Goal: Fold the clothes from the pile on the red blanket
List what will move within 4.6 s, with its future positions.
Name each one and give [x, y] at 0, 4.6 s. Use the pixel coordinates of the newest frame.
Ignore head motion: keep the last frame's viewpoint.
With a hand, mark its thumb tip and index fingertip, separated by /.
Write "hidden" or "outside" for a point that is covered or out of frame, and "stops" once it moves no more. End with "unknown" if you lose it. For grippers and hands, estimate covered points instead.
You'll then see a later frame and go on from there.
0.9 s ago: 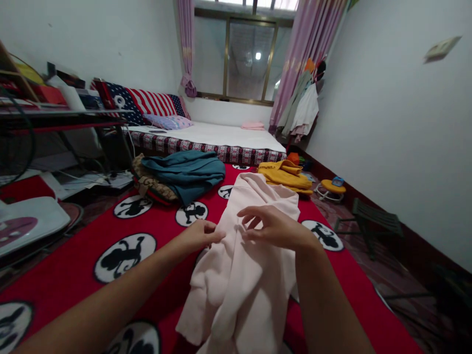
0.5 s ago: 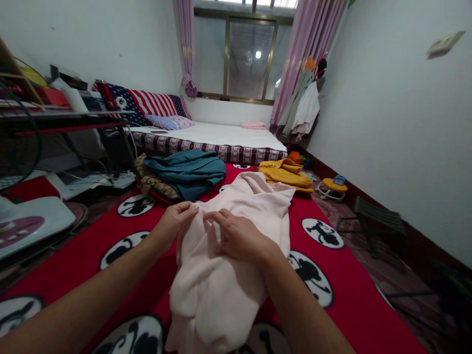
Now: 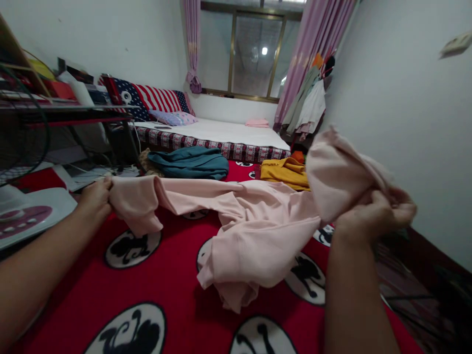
pale pink sweatshirt: [262, 221] [219, 259]
left hand: [158, 167]/[167, 190] [157, 249]/[165, 254]
right hand: [363, 191]/[376, 179] [355, 279]/[349, 278]

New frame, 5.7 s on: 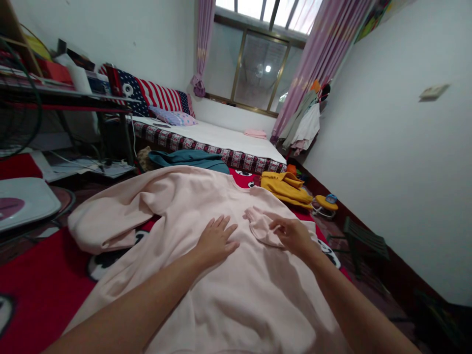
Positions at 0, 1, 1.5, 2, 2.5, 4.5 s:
pale pink sweatshirt: [232, 264] [236, 245] [236, 245] [239, 224] [239, 223] hidden
left hand: [238, 243]/[237, 226] [237, 241]/[237, 226] [224, 203]/[224, 185] [215, 176]/[214, 173] [243, 215]/[241, 202] unknown
right hand: [278, 227]/[271, 227] [273, 214]/[282, 204] [271, 215]/[291, 203] [285, 205]/[290, 213] [275, 203]/[276, 201] [240, 232]/[236, 230]

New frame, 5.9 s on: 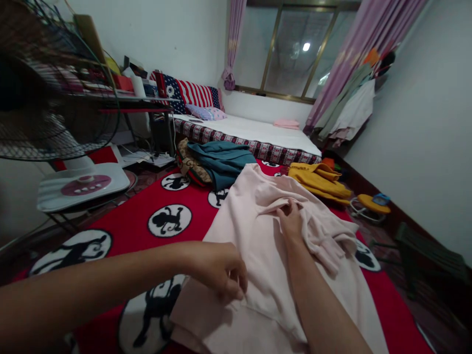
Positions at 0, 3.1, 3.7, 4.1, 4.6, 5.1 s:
pale pink sweatshirt: [265, 251] [254, 239] [264, 234] [269, 238] [264, 242] [270, 253]
left hand: [244, 288]/[249, 292] [231, 195]/[231, 191] [229, 195]/[230, 188] [250, 208]/[255, 198] [253, 212]/[256, 207] [253, 213]/[253, 201]
right hand: [279, 207]/[287, 198] [253, 174]/[255, 164] [245, 251]/[226, 243] [247, 262]/[236, 244] [250, 275]/[236, 271] [298, 218]/[300, 205]

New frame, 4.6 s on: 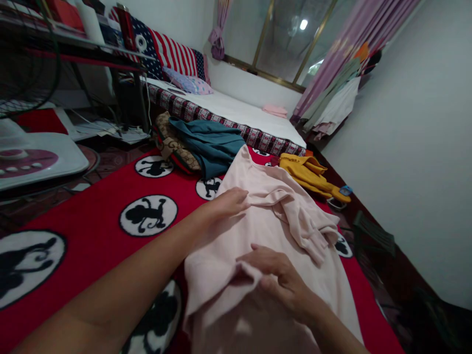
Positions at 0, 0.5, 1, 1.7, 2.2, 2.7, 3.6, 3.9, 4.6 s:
pale pink sweatshirt: [262, 241] [261, 246] [260, 236] [260, 231] [261, 232] [262, 235] [262, 229] [262, 235] [259, 238]
left hand: [247, 206]/[250, 200] [246, 206]/[246, 192] [247, 210]/[247, 198] [248, 210]/[251, 201] [248, 210]/[253, 203] [248, 210]/[253, 203] [231, 182]/[228, 180] [234, 188]/[229, 178] [250, 175]/[251, 168]
right hand: [257, 288]/[237, 278] [290, 211]/[292, 198] [300, 195]/[295, 194] [272, 180]/[275, 176] [301, 179]/[302, 173] [318, 192]/[317, 195] [239, 305]/[220, 253] [236, 285]/[230, 282] [266, 225]/[265, 206]

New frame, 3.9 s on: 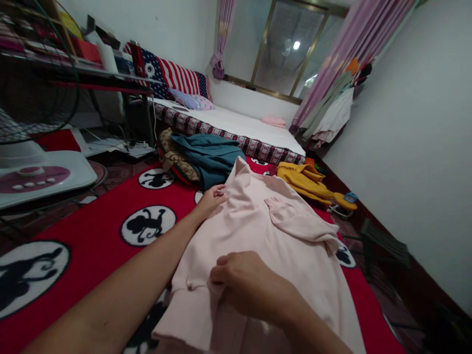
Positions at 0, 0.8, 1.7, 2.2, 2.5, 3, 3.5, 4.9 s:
pale pink sweatshirt: [258, 243] [257, 247] [270, 249] [269, 239] [271, 239] [258, 252] [254, 247] hidden
left hand: [231, 197]/[227, 187] [247, 183]/[248, 177] [227, 196]/[231, 186] [197, 288]/[201, 297] unknown
right hand: [231, 294]/[225, 291] [263, 233]/[263, 214] [231, 281]/[227, 279] [245, 290]/[237, 267] [237, 275]/[233, 273] [250, 226]/[244, 221] [267, 221]/[259, 213] [245, 225]/[244, 211]

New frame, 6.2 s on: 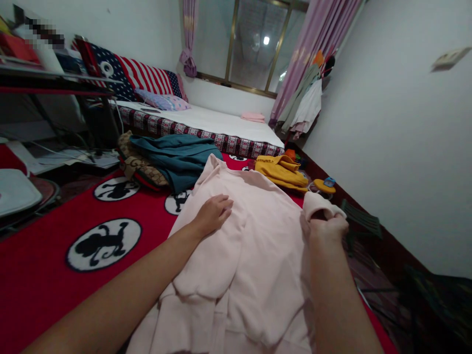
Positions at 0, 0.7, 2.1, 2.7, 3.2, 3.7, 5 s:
pale pink sweatshirt: [240, 256] [236, 263] [233, 252] [227, 255] [232, 260] [229, 268] [229, 228]
left hand: [232, 211]/[236, 205] [237, 219]/[248, 211] [234, 220]/[234, 217] [199, 180]/[198, 176] [225, 222]/[232, 211] [235, 172]/[238, 174] [249, 237]/[251, 225]
right hand: [334, 194]/[326, 193] [277, 228]/[276, 217] [275, 193]/[278, 198] [273, 223]/[274, 217] [319, 323]/[319, 324] [289, 309]/[279, 296] [255, 180]/[258, 175]

